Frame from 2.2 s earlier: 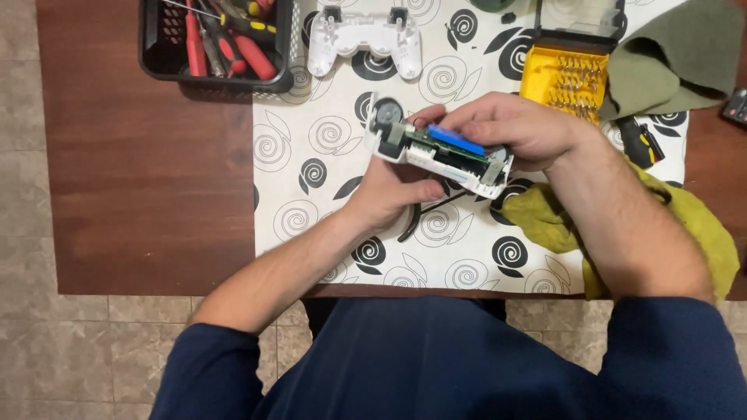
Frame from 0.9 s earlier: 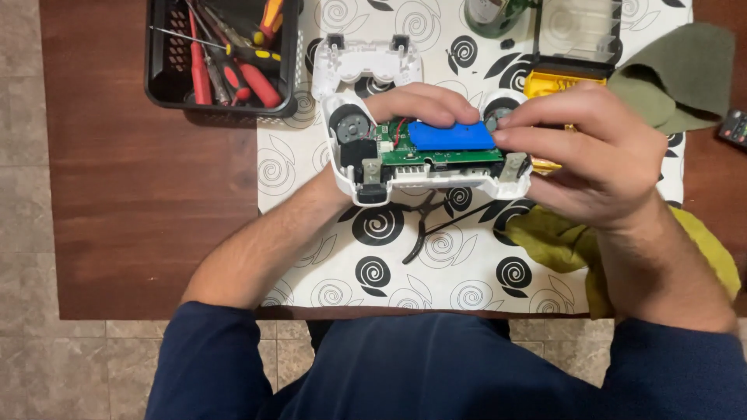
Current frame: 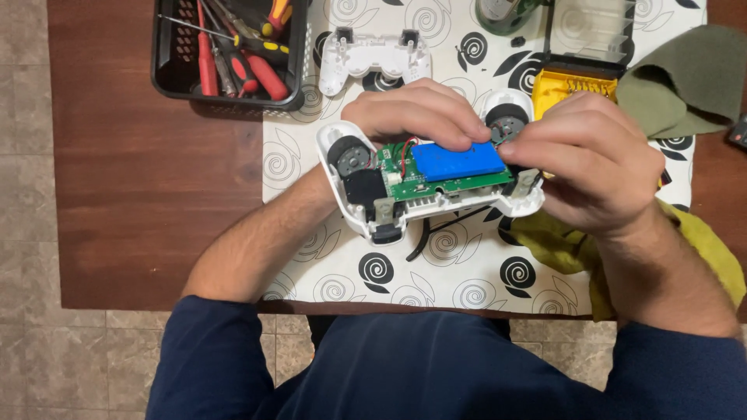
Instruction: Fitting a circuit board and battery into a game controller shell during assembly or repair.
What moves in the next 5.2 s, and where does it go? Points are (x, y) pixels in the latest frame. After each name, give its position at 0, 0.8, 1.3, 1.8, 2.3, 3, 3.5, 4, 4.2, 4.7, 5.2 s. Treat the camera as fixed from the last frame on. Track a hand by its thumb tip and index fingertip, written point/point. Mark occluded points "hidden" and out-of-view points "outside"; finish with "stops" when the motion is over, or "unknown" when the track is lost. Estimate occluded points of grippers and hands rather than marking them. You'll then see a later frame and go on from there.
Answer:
open white controller with circuit board and blue battery: (434, 175) (437, 164) (439, 158) (441, 117) (450, 97) (453, 118) (445, 172) (446, 175) (439, 172) (444, 162) (465, 120)
left hand: (426, 178)/(466, 148) (429, 177)/(463, 137) (445, 180)/(469, 129) (469, 157)/(463, 89) (447, 142)/(437, 90) (469, 152)/(474, 91) (429, 164)/(477, 141) (432, 167)/(480, 148) (428, 171)/(476, 141) (432, 191)/(478, 129) (452, 116)/(474, 94)
right hand: (531, 158)/(509, 146) (509, 174)/(510, 140) (505, 174)/(517, 125) (493, 126)/(535, 74) (494, 129)/(541, 61) (500, 144)/(518, 112) (522, 160)/(533, 143) (516, 154)/(520, 149) (494, 210)/(519, 148) (502, 185)/(522, 140) (465, 223)/(477, 179)

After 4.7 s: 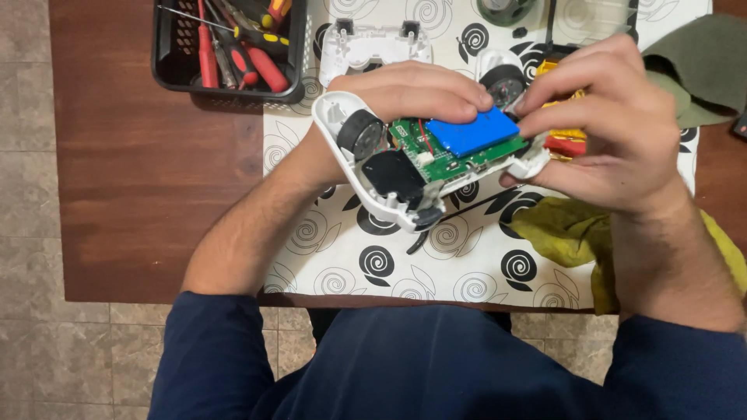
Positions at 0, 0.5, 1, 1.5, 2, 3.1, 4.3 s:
open white controller with circuit board and blue battery: (441, 152) (462, 108) (460, 103) (455, 96) (450, 92) (473, 136) (452, 84)
left hand: (428, 179)/(475, 116) (448, 104)/(470, 81) (443, 94)/(470, 73) (445, 89)/(460, 58) (449, 105)/(464, 66) (475, 149)/(486, 144) (433, 89)/(442, 69)
right hand: (501, 175)/(520, 130) (462, 213)/(474, 169) (482, 196)/(473, 157) (485, 186)/(504, 158) (508, 172)/(492, 156) (503, 126)/(502, 63) (437, 209)/(507, 63)

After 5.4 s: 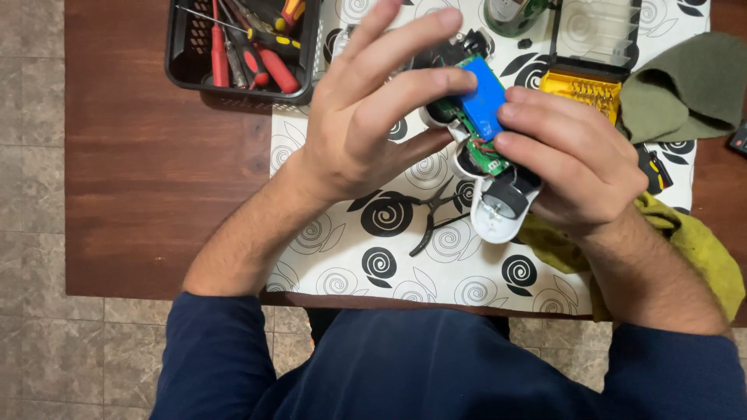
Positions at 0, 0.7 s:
open white controller with circuit board and blue battery: (481, 126) (498, 132)
left hand: (465, 119)/(459, 73) (439, 139)/(458, 100)
right hand: (508, 157)/(500, 134) (525, 182)/(528, 124)

